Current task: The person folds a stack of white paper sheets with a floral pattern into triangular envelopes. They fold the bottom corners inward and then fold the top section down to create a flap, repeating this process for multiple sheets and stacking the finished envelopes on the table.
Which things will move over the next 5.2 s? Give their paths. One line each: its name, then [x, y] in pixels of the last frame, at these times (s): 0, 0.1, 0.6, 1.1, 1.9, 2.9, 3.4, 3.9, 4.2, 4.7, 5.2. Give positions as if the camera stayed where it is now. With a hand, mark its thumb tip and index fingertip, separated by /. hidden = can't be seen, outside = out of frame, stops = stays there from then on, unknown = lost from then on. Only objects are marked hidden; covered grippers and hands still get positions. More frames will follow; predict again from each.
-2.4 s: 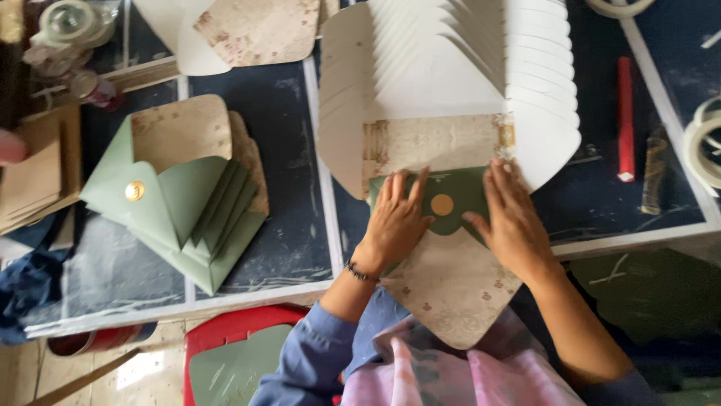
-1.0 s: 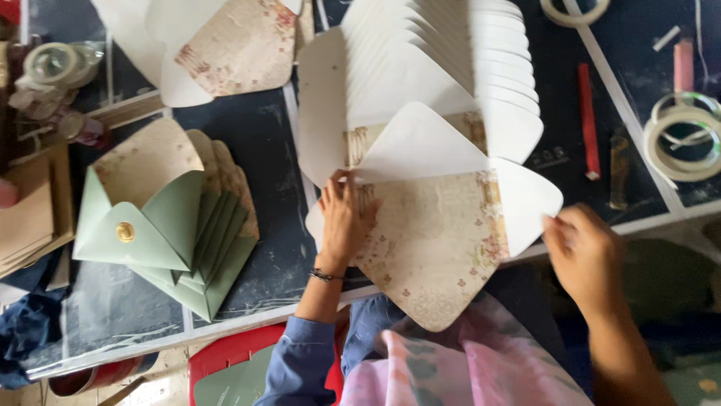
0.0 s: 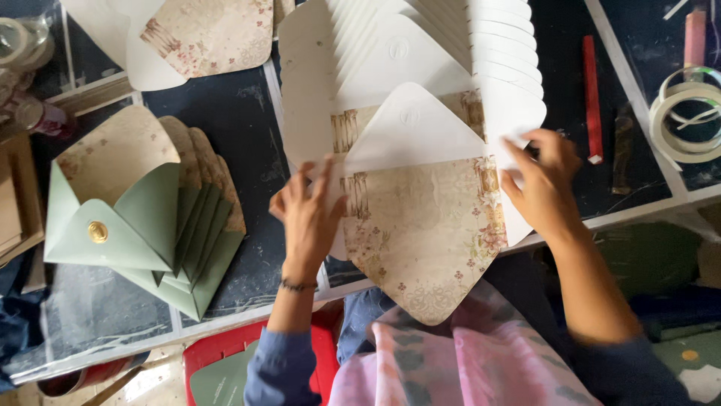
green envelope with floral lining: [421, 212] [421, 211] [426, 213] [420, 212] [429, 205] [418, 220] [114, 197] [103, 211] stops
green envelope with floral lining: [372, 118] [372, 118] [372, 118] [372, 118] [372, 118] [372, 118] [410, 144] [423, 208] [429, 213] stops
left hand: [344, 200]/[327, 163] [329, 208]/[303, 177] [407, 229]/[379, 196] [394, 229]/[379, 195] [441, 224]/[447, 166] [380, 200]/[366, 183] [110, 239]/[88, 259] [343, 176]/[322, 141] [364, 181]/[345, 162] [366, 178]/[342, 170] [356, 185]/[346, 171]
right hand: [511, 172]/[507, 144] [529, 177]/[547, 140] [442, 217]/[459, 182] [445, 216]/[456, 183] [405, 265]/[404, 217] [504, 181]/[512, 167] [518, 144]/[523, 151] [530, 209]/[535, 230] [526, 182]/[523, 178] [482, 156]/[487, 141] [486, 158]/[485, 147]

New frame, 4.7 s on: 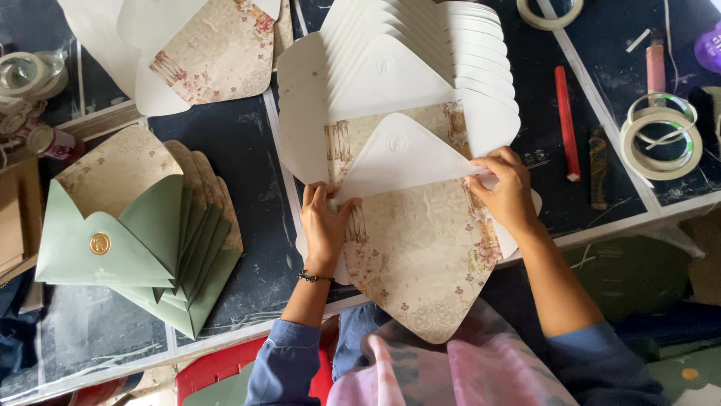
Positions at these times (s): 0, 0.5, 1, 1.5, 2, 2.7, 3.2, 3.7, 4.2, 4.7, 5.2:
green envelope with floral lining: [419, 228] [418, 231] [415, 235] [419, 234] [412, 236] [413, 227] [415, 227] [415, 226] [164, 150] [100, 237] [100, 237]
green envelope with floral lining: [363, 132] [363, 132] [363, 132] [363, 132] [363, 132] [363, 132] [363, 132] [363, 132] [363, 132] [397, 161] [414, 231]
left hand: [359, 200]/[336, 192] [350, 206]/[340, 194] [337, 239]/[321, 213] [395, 249]/[373, 210] [394, 248]/[372, 208] [402, 204]/[401, 160] [420, 232]/[423, 192] [398, 228]/[373, 185] [181, 231]/[159, 229] [130, 248]/[74, 261] [345, 209]/[332, 185]
right hand: [468, 178]/[471, 164] [472, 180]/[471, 170] [479, 210]/[489, 186] [433, 233]/[449, 196] [408, 265]/[413, 209] [398, 279]/[394, 231] [409, 218]/[417, 190] [432, 220]/[447, 178] [492, 193]/[493, 185] [490, 171]/[492, 191] [521, 218]/[535, 233]

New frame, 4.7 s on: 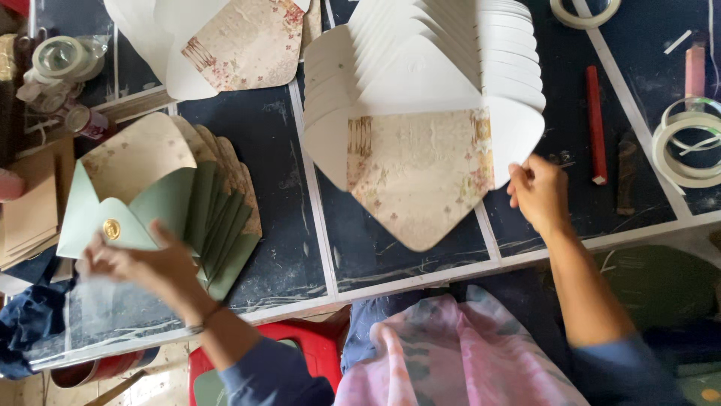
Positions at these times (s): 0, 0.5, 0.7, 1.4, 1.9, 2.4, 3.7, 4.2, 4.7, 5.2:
green envelope with floral lining: [419, 153] [434, 222] [432, 223] [434, 223] [434, 223] [434, 224] [436, 219] [435, 217] [433, 231] [137, 192]
left hand: [159, 223]/[108, 231] [365, 198]/[354, 174] [368, 194]/[354, 180] [362, 196]/[359, 184] [344, 229]/[334, 206] [411, 243]/[396, 204] [447, 232]/[455, 185] [434, 223]/[427, 180] [405, 229]/[387, 192] [131, 224]/[113, 248]
right hand: [514, 167]/[515, 188] [544, 216]/[558, 231] [503, 179]/[505, 166] [492, 176]/[494, 167] [523, 195]/[536, 174] [449, 225]/[469, 194] [422, 265]/[420, 230] [414, 215]/[432, 166] [504, 189]/[510, 173] [516, 144]/[528, 146]

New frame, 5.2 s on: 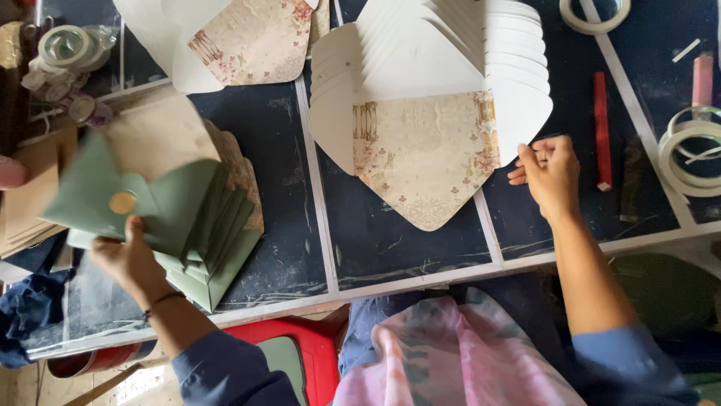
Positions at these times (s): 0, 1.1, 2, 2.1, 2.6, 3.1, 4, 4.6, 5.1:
green envelope with floral lining: [425, 135] [434, 229] [433, 228] [434, 227] [433, 230] [433, 227] [435, 228] [435, 239] [142, 185]
left hand: [135, 215]/[116, 238] [374, 192]/[354, 185] [341, 238]/[318, 208] [349, 236]/[332, 214] [409, 243]/[395, 205] [398, 242]/[392, 204] [438, 231]/[442, 199] [409, 232]/[396, 194] [139, 220]/[112, 236]
right hand: [521, 148]/[533, 150] [487, 178]/[496, 159] [536, 196]/[559, 174] [520, 206]/[530, 189] [452, 231]/[466, 203] [412, 262]/[421, 214] [423, 224]/[434, 189] [479, 205]/[497, 174] [509, 182]/[515, 170]

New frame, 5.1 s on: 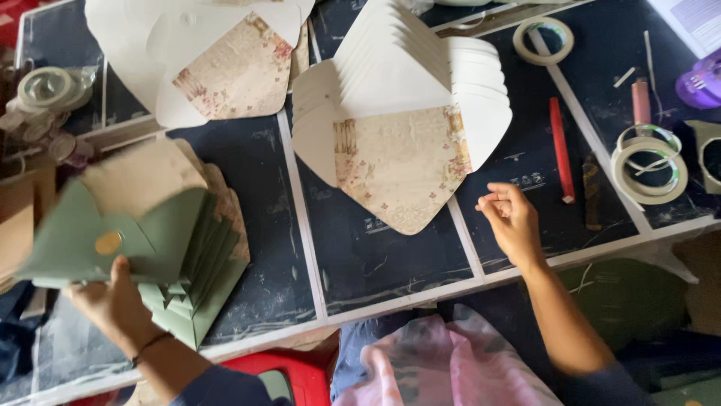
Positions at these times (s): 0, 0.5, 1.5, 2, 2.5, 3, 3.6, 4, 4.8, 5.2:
green envelope with floral lining: [401, 150] [399, 157] [417, 243] [418, 242] [418, 246] [415, 247] [409, 250] [412, 247] [418, 237] [411, 240]
left hand: [121, 258]/[91, 276] [210, 210]/[181, 206] [364, 216]/[342, 206] [359, 217]/[344, 207] [336, 245]/[317, 205] [406, 263]/[373, 220] [400, 263]/[368, 224] [386, 257]/[369, 221] [422, 245]/[428, 210] [411, 245]/[409, 202]
right hand: [482, 200]/[487, 188] [486, 161]/[485, 176] [469, 199]/[472, 183] [468, 201]/[471, 187] [489, 213]/[497, 181] [432, 249]/[447, 218] [448, 244]/[445, 220] [403, 288]/[393, 241] [412, 299]/[408, 256] [400, 244]/[410, 197]

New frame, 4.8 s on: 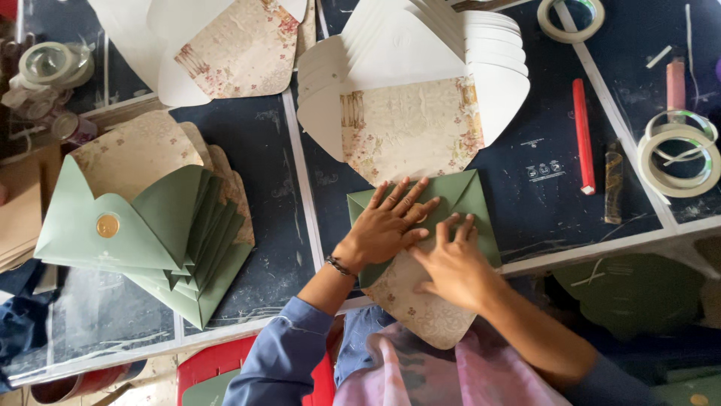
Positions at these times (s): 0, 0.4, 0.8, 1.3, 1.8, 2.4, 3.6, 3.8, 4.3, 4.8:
green envelope with floral lining: [424, 230] [418, 231] [425, 231] [427, 241] [118, 157] [115, 202] stops
green envelope with floral lining: [410, 120] [410, 120] [410, 120] [410, 120] [400, 125] [408, 122] [433, 232] stops
left hand: [428, 236]/[436, 201] [417, 236]/[416, 191] [398, 231]/[376, 189] [396, 240]/[375, 208] [117, 230]/[97, 239] [107, 230]/[53, 243] [373, 205]/[355, 182] [374, 206]/[354, 183] [370, 208]/[360, 194] [330, 234]/[319, 212]
right hand: [416, 290]/[413, 247] [405, 234]/[417, 186] [438, 211]/[451, 180] [393, 73]/[379, 11] [466, 84]/[466, 71] [498, 128]/[503, 142] [492, 187]/[500, 166] [481, 181]/[491, 164] [485, 183]/[493, 174] [530, 201]/[547, 179]

